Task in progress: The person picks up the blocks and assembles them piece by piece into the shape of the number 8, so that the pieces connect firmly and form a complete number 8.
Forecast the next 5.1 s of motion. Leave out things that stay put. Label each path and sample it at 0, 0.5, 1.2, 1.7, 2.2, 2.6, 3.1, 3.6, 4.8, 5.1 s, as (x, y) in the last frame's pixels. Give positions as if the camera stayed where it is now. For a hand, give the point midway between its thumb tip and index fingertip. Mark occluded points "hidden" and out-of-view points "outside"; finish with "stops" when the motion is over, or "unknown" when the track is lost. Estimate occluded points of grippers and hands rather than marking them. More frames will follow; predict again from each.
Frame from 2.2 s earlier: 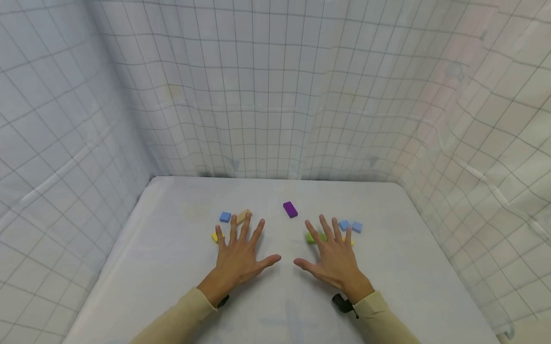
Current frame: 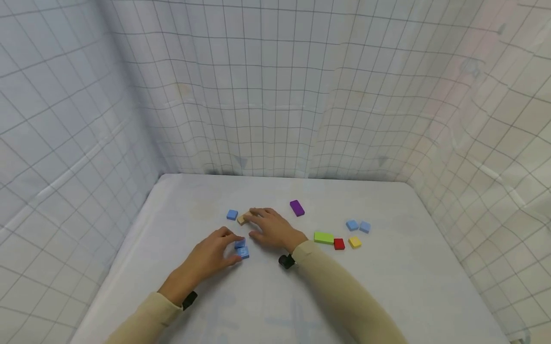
long natural wood block: (246, 217) (247, 217) (257, 223) (267, 229) (283, 237) (291, 240) stops
light blue square block: (243, 252) (244, 253) (244, 253) (245, 252) (244, 252) (245, 252) (253, 251) (265, 247) (276, 238) (277, 237)
left hand: (233, 250) (235, 256) (235, 255) (236, 255) (235, 255) (236, 254) (244, 252) (255, 248) (267, 240) (268, 239)
right hand: (239, 225) (238, 224) (247, 224) (260, 231) (275, 241) (284, 244) (285, 246) stops

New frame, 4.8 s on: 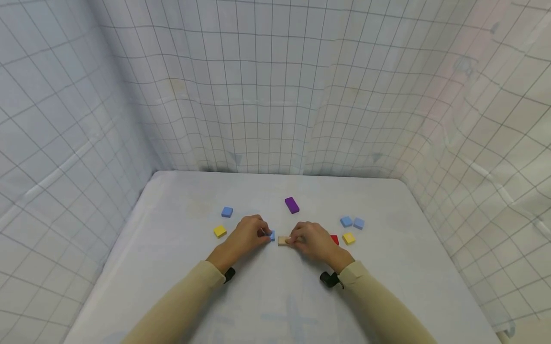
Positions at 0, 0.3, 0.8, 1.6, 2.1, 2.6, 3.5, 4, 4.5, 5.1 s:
left hand: (262, 237) (263, 236) (264, 235) (265, 235) (265, 235) (266, 235) (244, 228) (233, 239) stops

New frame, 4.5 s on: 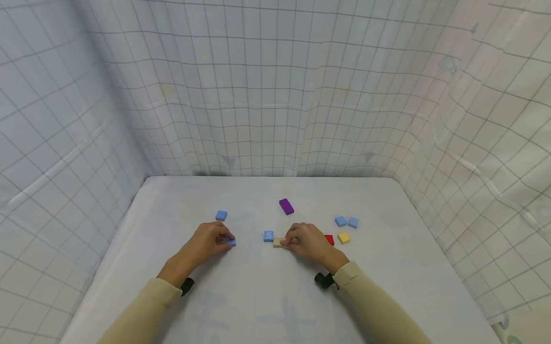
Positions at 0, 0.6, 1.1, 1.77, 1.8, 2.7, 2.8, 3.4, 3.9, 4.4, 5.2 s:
light blue square block: (230, 242) (234, 240) (242, 244) (253, 247) (254, 247) (266, 249) stops
left hand: (224, 244) (226, 246) (234, 248) (245, 251) (246, 251) (258, 252) stops
right hand: (275, 246) (276, 245) (276, 246) (276, 246) (276, 246) (275, 245) (275, 245) (274, 244) (275, 243) (275, 243) (298, 239)

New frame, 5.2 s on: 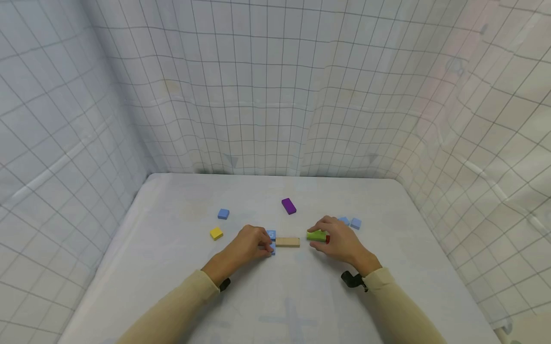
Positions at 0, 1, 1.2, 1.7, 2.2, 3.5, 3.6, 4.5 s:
red square block: (330, 240) (330, 246) (327, 249) (312, 250) (305, 246) (303, 236) stops
right hand: (301, 239) (322, 248) (318, 254) (304, 255) (298, 250) (296, 240) stops

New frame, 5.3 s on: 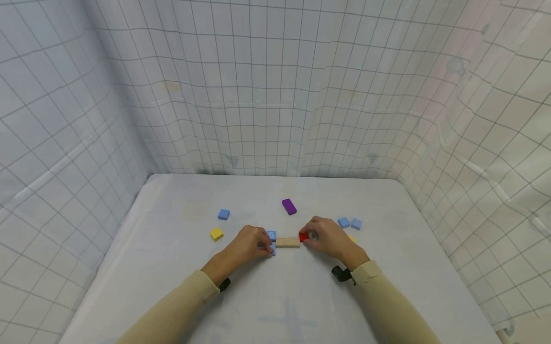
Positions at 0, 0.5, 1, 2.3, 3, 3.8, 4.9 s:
yellow square block: (352, 238) hidden hidden (348, 241) (347, 241) (342, 244) (325, 250)
right hand: (294, 238) (301, 240) (314, 242) (338, 244) (338, 244) (333, 247) (316, 251)

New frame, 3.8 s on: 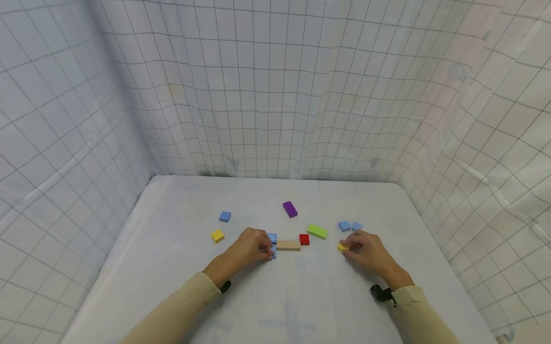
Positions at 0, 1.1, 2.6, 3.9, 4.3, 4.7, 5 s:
yellow square block: (343, 247) (326, 252) (311, 255) (306, 253) stops
right hand: (333, 250) (317, 254) (302, 256) (296, 255) stops

